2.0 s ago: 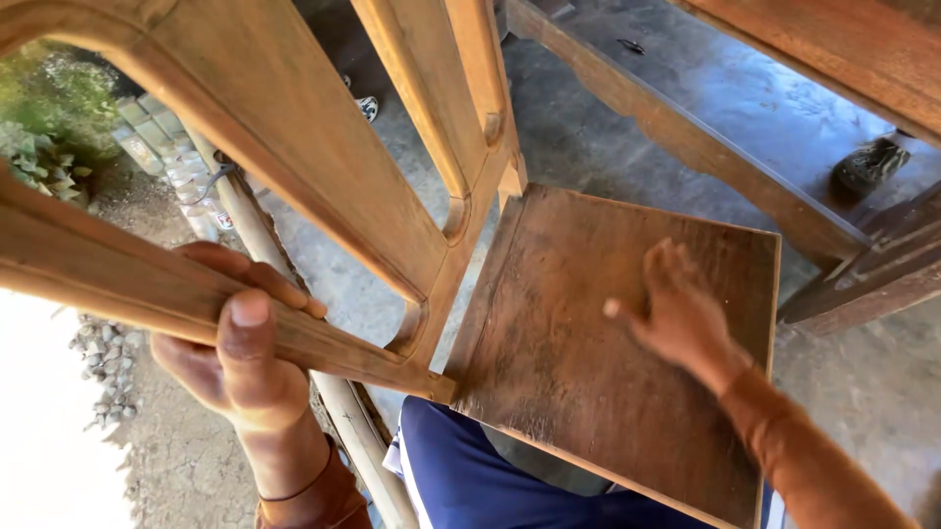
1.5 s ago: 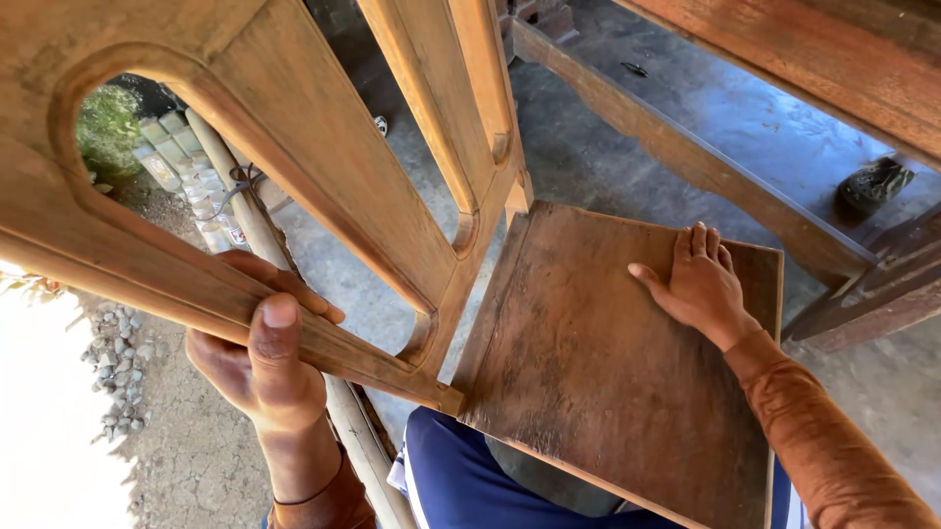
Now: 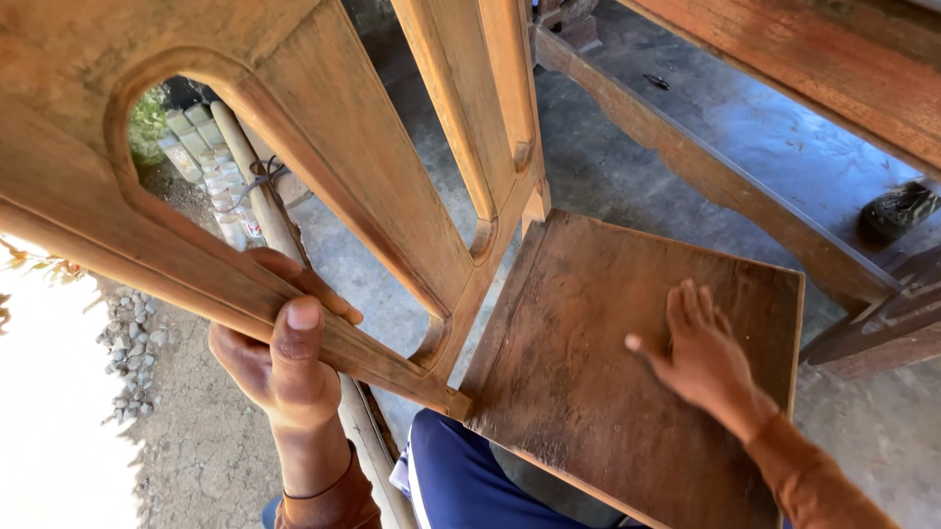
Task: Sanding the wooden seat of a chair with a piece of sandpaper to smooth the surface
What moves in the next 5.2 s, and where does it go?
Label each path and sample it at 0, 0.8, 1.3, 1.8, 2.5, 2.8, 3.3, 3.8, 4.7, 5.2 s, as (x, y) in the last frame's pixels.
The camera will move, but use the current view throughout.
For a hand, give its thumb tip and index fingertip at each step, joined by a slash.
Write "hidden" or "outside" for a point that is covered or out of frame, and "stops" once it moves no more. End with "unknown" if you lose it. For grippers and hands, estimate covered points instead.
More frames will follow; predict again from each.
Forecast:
left hand: (298, 305)/(299, 282) (309, 299)/(302, 266) (313, 294)/(305, 267) (319, 294)/(304, 258) (307, 299)/(302, 269) (306, 299)/(303, 269) (244, 284)/(241, 246) (242, 300)/(266, 292) (253, 403)/(271, 311) (235, 345)/(270, 302)
right hand: (637, 336)/(684, 284) (654, 310)/(702, 266) (655, 286)/(708, 252) (655, 303)/(704, 265) (665, 278)/(715, 249) (656, 311)/(702, 272) (646, 264)/(695, 229) (609, 335)/(658, 280) (592, 345)/(648, 281) (596, 288)/(638, 236)

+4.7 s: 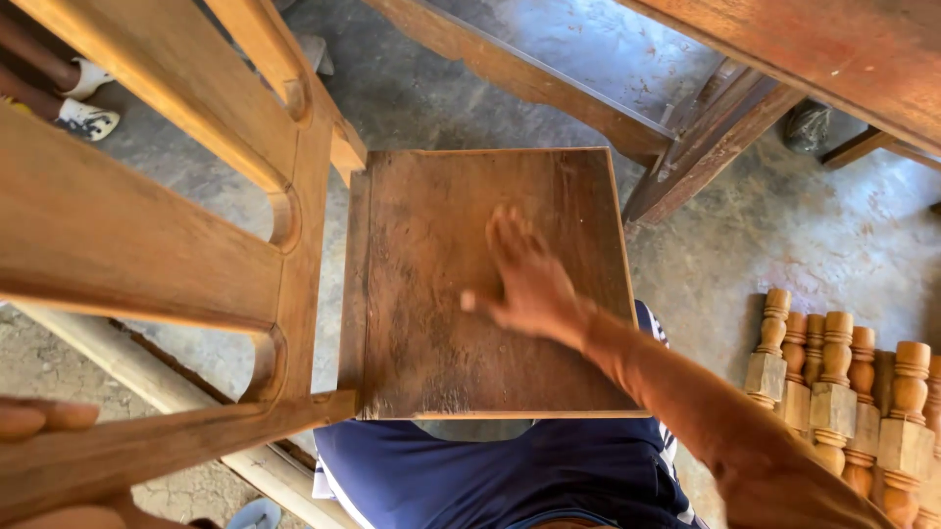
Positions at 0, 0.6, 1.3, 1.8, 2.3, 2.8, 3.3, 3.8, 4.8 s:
left hand: outside/(46, 425) outside (42, 480)/(52, 451) (146, 486)/(98, 477) outside outside outside outside outside
right hand: (462, 300)/(495, 217) (449, 242)/(472, 175) (420, 346)/(428, 262) (404, 372)/(396, 274) (386, 362)/(382, 279) (394, 326)/(398, 242) (382, 346)/(382, 266) (462, 336)/(468, 254) (457, 331)/(462, 251)

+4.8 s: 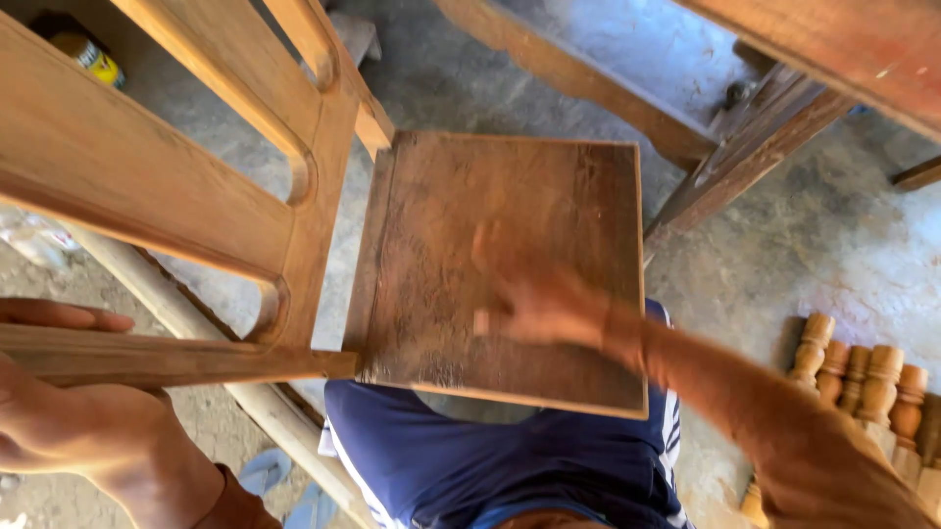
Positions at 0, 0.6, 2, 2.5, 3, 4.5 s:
small brown piece of sandpaper: hidden hidden hidden hidden (562, 232) (589, 224)
right hand: (474, 301)/(486, 225) (412, 298)/(447, 246) (483, 270)/(491, 216) (522, 205)/(546, 162) (574, 220)/(588, 187) (678, 206)/(658, 182)

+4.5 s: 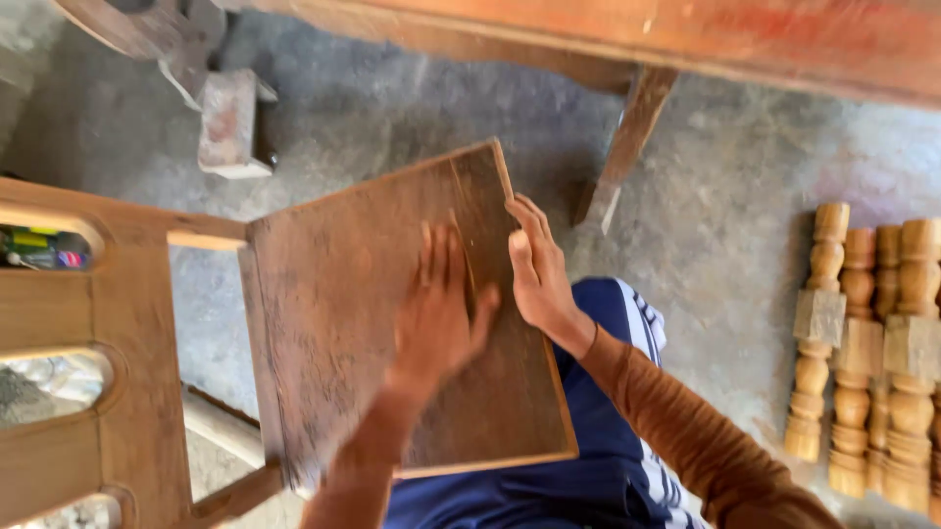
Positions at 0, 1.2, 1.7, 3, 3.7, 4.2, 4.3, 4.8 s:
small brown piece of sandpaper: (453, 257) (452, 271) (441, 229) (448, 182) (451, 207) hidden hidden hidden
left hand: (492, 273)/(453, 219) (498, 294)/(452, 242) (500, 259)/(452, 205) (489, 208)/(450, 166) (489, 248)/(455, 197) (493, 259)/(464, 209) (493, 248)/(459, 202) (475, 273)/(438, 225)
right hand: (516, 225)/(505, 188) (531, 220)/(518, 188) (515, 231)/(509, 197) (498, 233)/(507, 208) (502, 234)/(512, 210) (511, 229)/(512, 209) (510, 230)/(515, 209) (499, 229)/(501, 212)

